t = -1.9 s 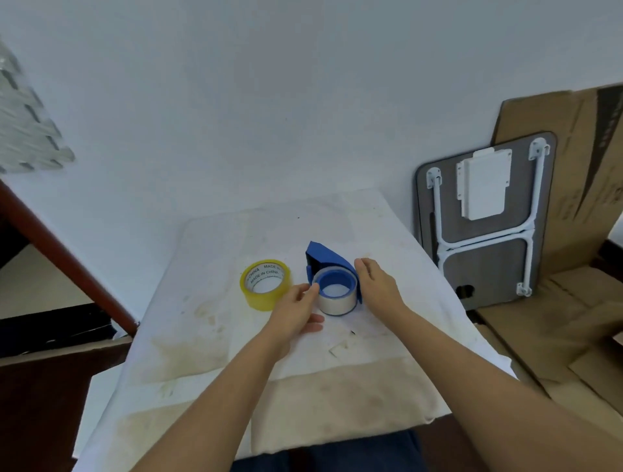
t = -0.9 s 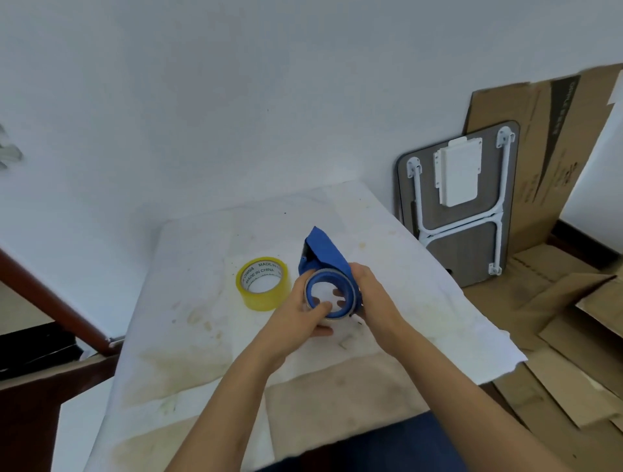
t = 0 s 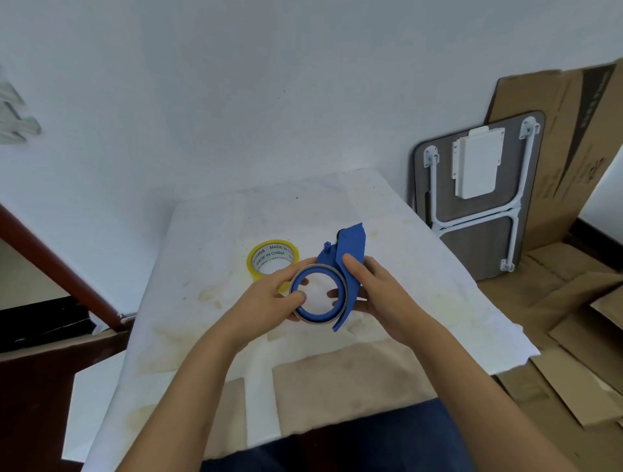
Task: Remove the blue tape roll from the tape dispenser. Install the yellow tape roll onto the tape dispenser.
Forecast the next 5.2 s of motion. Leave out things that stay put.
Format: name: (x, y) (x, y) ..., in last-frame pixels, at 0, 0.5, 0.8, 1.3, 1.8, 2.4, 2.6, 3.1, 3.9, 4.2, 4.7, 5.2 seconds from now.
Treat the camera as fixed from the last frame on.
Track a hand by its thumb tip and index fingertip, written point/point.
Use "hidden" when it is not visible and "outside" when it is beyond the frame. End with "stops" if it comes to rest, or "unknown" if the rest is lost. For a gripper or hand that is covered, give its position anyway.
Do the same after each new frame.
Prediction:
blue tape dispenser: (339, 270) (348, 260) (350, 256) (367, 264) (357, 274) (350, 263) (356, 258) (369, 253) (368, 241) (369, 245) (358, 257) (355, 264)
nearly empty grey-white tape roll: (317, 293) (314, 270) (316, 269) (325, 269) (230, 273) (220, 283) (213, 292) stops
yellow tape roll: (273, 264) (273, 264) (273, 264) (273, 264) (273, 264) (273, 264) (273, 264) (281, 259) (317, 250) (321, 251) (321, 270) (325, 289)
left hand: (302, 292)/(320, 256) (325, 292)/(298, 232) (332, 299)/(307, 226) (338, 290)/(312, 222) (253, 286)/(206, 247) (243, 285)/(209, 242) (283, 274)/(258, 222) (300, 273)/(275, 222) (339, 281)/(306, 207) (343, 280)/(309, 206) (347, 294)/(314, 230) (300, 265)/(312, 265)
right hand: (343, 257)/(337, 260) (348, 252)/(349, 256) (350, 250)/(353, 251) (369, 253)/(382, 254) (364, 255)/(359, 264) (357, 246)/(356, 254) (364, 243)/(363, 251) (375, 238)/(380, 244) (371, 230)/(385, 229) (368, 236)/(380, 235) (357, 246)/(366, 249) (368, 248)/(358, 256)

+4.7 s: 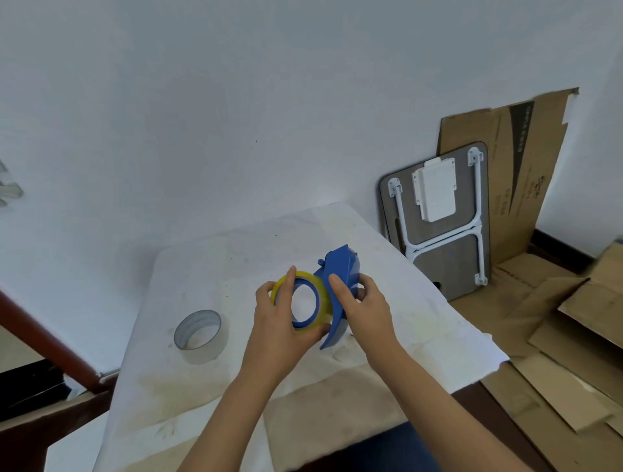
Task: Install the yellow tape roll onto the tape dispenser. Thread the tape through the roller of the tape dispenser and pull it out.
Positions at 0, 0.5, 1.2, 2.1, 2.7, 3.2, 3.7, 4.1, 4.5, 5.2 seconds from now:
blue tape dispenser: (333, 286) (332, 293) (326, 289) (293, 282) (293, 280) (288, 281) (293, 280) (299, 283) (303, 283) (298, 283)
yellow tape roll: (302, 302) (307, 320) (314, 324) (295, 316) (297, 315) (294, 317) (298, 317) (304, 322) (306, 323) (296, 317)
left hand: (328, 322)/(292, 265) (281, 299)/(293, 299) (310, 333)/(298, 316) (300, 301)/(306, 295) (302, 299)/(302, 291) (297, 302)/(303, 298) (296, 301)/(305, 296) (301, 318)/(312, 302) (309, 316)/(316, 302) (310, 308)/(302, 296)
right hand: (331, 276)/(341, 278) (341, 277)/(334, 285) (336, 275)/(328, 279) (333, 277)/(320, 271) (313, 284)/(312, 294) (308, 283)/(312, 290) (309, 264)/(313, 250) (319, 264)/(300, 278) (321, 265)/(306, 285) (308, 300)/(309, 296)

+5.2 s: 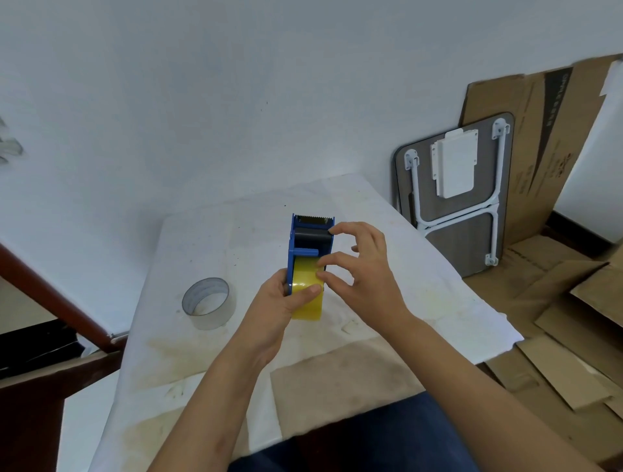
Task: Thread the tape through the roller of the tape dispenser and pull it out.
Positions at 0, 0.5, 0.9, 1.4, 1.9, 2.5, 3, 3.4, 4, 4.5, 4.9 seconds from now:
blue tape dispenser: (310, 253) (313, 253) (315, 254) (320, 252) (319, 258) (323, 262) (324, 263) (324, 265) (322, 280) stops
yellow tape roll: (308, 288) (312, 292) (319, 294) (323, 294) (325, 298) (317, 300) (317, 301) (318, 303) (324, 320) stops
left hand: (322, 280)/(313, 267) (324, 287)/(324, 273) (327, 289)/(327, 274) (323, 276)/(333, 278) (337, 278)/(333, 276) (324, 280)/(331, 283) (324, 280)/(330, 284) (336, 287)/(307, 265) (335, 317)/(325, 267) (336, 314)/(325, 266) (336, 315)/(319, 262)
right hand: (320, 271)/(321, 267) (328, 261)/(329, 265) (332, 252)/(337, 257) (337, 242)/(336, 247) (336, 238)/(336, 242) (344, 234)/(339, 242) (333, 236)/(336, 239) (338, 236)/(340, 240) (328, 239)/(329, 235) (313, 256)/(320, 254) (318, 244)/(322, 248)

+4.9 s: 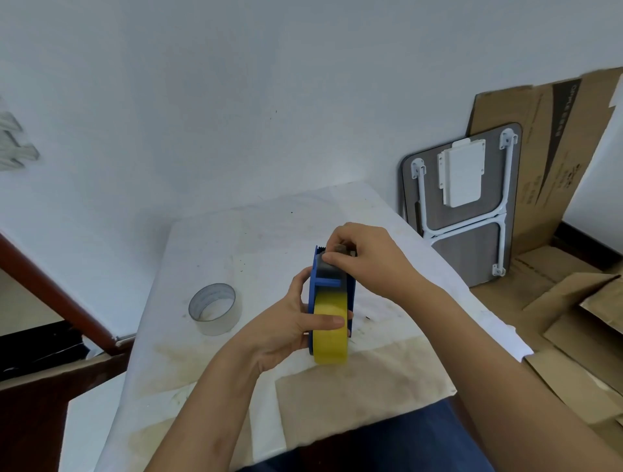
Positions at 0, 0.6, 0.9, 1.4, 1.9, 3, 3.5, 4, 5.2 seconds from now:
blue tape dispenser: (331, 286) (330, 286) (337, 288) (330, 297) (324, 302) (328, 296) (327, 293) (321, 275) (334, 257)
yellow tape roll: (330, 326) (327, 326) (337, 329) (325, 336) (319, 343) (319, 344) (318, 340) (317, 322) (345, 286)
left hand: (342, 324)/(325, 270) (339, 329)/(324, 270) (350, 322)/(330, 266) (340, 335)/(328, 271) (329, 345)/(330, 275) (324, 333)/(335, 278) (323, 328)/(338, 275) (322, 302)/(332, 268) (279, 264)/(279, 250)
right hand: (325, 252)/(329, 257) (333, 246)/(332, 249) (335, 243)/(337, 247) (336, 244)/(338, 250) (332, 251)/(338, 256) (344, 232)/(339, 228) (341, 260)/(332, 259) (345, 232)/(314, 252) (350, 264)/(333, 230)

